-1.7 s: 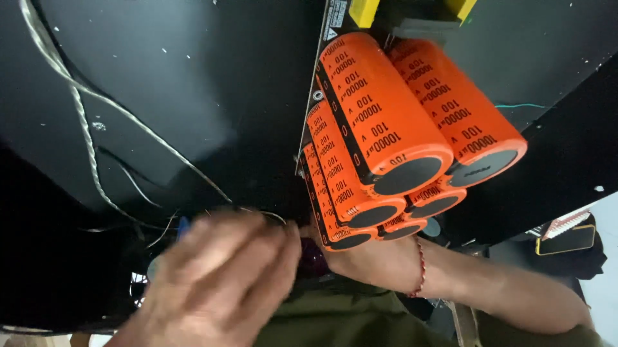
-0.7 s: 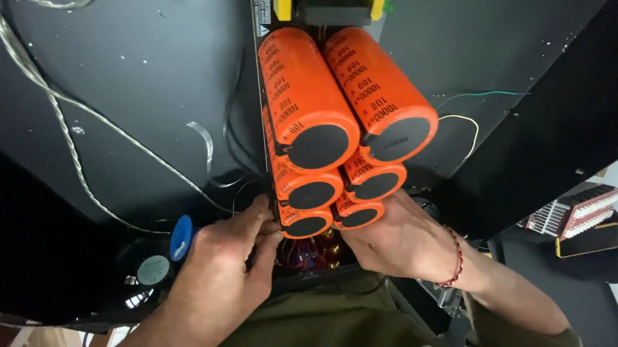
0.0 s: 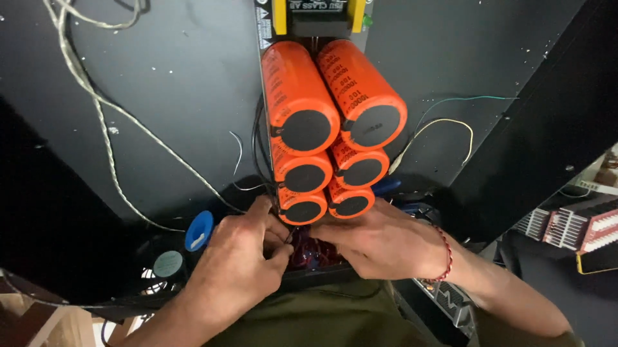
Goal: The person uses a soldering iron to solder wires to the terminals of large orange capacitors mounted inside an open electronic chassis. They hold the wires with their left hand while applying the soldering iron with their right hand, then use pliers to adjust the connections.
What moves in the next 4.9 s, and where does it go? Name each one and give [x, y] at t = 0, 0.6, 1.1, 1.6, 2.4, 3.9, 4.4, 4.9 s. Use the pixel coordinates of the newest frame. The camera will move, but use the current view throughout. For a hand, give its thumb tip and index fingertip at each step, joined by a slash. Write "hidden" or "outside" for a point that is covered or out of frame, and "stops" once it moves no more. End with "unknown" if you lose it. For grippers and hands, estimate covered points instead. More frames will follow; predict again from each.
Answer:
black insulated wire: [288, 229] [285, 236] [280, 231] [285, 235] [282, 232] [259, 259] [245, 250] [190, 253]
left hand: [286, 247]/[282, 221] [278, 246]/[268, 227] [279, 245]/[258, 210] [280, 240]/[257, 214] [279, 241]/[260, 203] [185, 283]/[179, 289] [163, 267]/[136, 232] [151, 253]/[122, 238]
right hand: [335, 235]/[312, 239] [318, 241]/[297, 238] [295, 241]/[293, 242] [309, 256]/[326, 257] [353, 247]/[339, 264] [377, 237]/[370, 234] [352, 253]/[339, 236] [211, 333]/[210, 259]

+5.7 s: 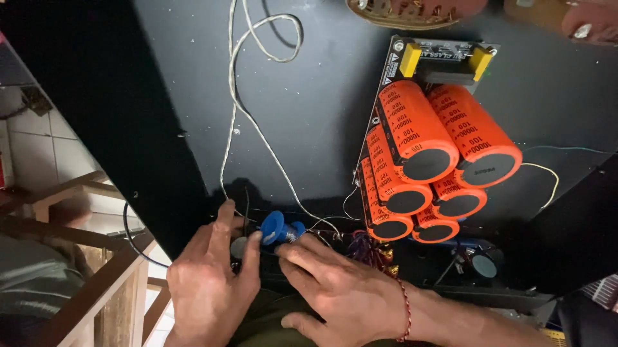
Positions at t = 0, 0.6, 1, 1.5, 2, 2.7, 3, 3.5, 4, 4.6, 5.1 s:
black insulated wire: [268, 247] [317, 248] [326, 243] [326, 241] [323, 246] [326, 245] [325, 246] [297, 246] [310, 245] [262, 234] [281, 189]
left hand: [253, 235]/[232, 202] [248, 232]/[245, 232] [237, 243]/[233, 231] [222, 232]/[235, 223] [224, 231]/[223, 235] [231, 223]/[236, 233] [241, 222]/[241, 222] [355, 298]/[350, 254] [350, 293]/[348, 239] [359, 281]/[360, 244] [338, 200]/[333, 187]
right hand: [282, 321]/[278, 262] [439, 268]/[401, 251] [419, 240]/[427, 251] [400, 251]/[353, 233] [387, 249]/[371, 242] [378, 242]/[381, 241] [380, 242]/[375, 240] [379, 256]/[362, 251] [407, 232]/[411, 243] [387, 223]/[393, 237] [388, 224]/[397, 234]

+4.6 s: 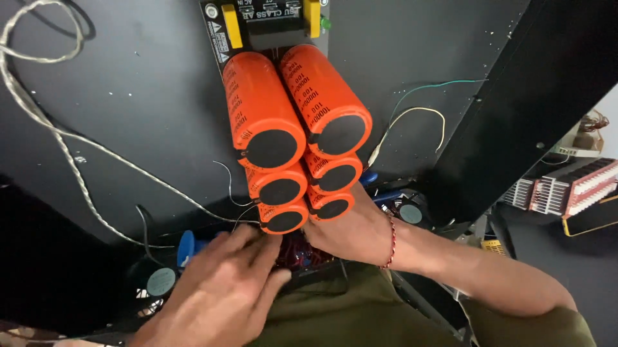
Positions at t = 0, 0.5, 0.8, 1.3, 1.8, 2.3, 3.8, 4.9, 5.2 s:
black insulated wire: [162, 263] [170, 206] [175, 170] [185, 264] [194, 263] [202, 269] [194, 273] [178, 260] [169, 265]
left hand: [286, 274]/[279, 236] [236, 199]/[226, 188] [198, 243]/[174, 197] [298, 204]/[294, 216] [294, 204]/[284, 201] [280, 192]/[270, 205] [286, 245]/[280, 212] [264, 226]/[271, 219] [290, 249]/[284, 235]
right hand: [305, 204]/[313, 216] [307, 205]/[317, 212] [319, 204]/[318, 213] [319, 197]/[312, 200] [307, 191]/[305, 198] [316, 190]/[332, 202] [314, 186]/[321, 194] [339, 195]/[332, 204] [333, 201]/[335, 207]

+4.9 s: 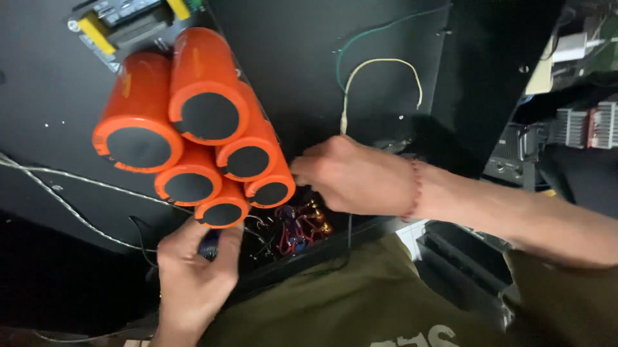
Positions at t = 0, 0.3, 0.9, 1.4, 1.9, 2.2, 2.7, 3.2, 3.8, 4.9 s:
left hand: [238, 220]/[243, 212] [279, 238]/[272, 225] [274, 235]/[257, 236] [240, 209]/[231, 220] [248, 200]/[241, 185] [242, 210]/[237, 202] [225, 244]/[242, 238] [240, 239]/[239, 248] [245, 239]/[256, 233] [287, 261]/[264, 220]
right hand: [313, 177]/[307, 186] [314, 183]/[315, 189] [305, 189]/[304, 199] [307, 185]/[306, 198] [298, 180]/[290, 190] [292, 181]/[293, 190] [288, 189]/[285, 197] [288, 192]/[292, 195] [310, 194]/[309, 199] [297, 191]/[302, 197]

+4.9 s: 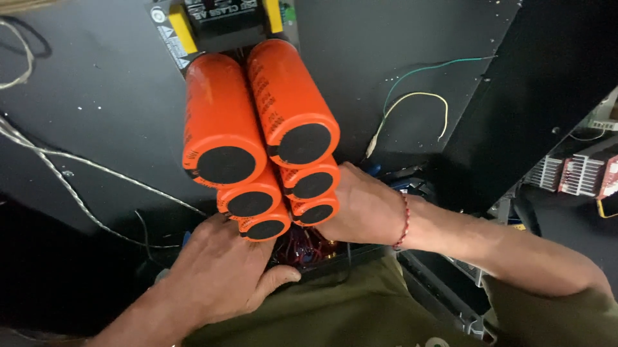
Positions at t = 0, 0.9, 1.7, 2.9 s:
black insulated wire: [156, 262] [171, 264] [164, 221] [150, 256]
left hand: [297, 271]/[278, 227] [290, 265]/[280, 215] [249, 209]/[254, 217] [247, 203]/[251, 182]
right hand: [314, 201]/[320, 209] [304, 226]/[310, 230] [314, 183]/[312, 190] [289, 192]/[298, 202]

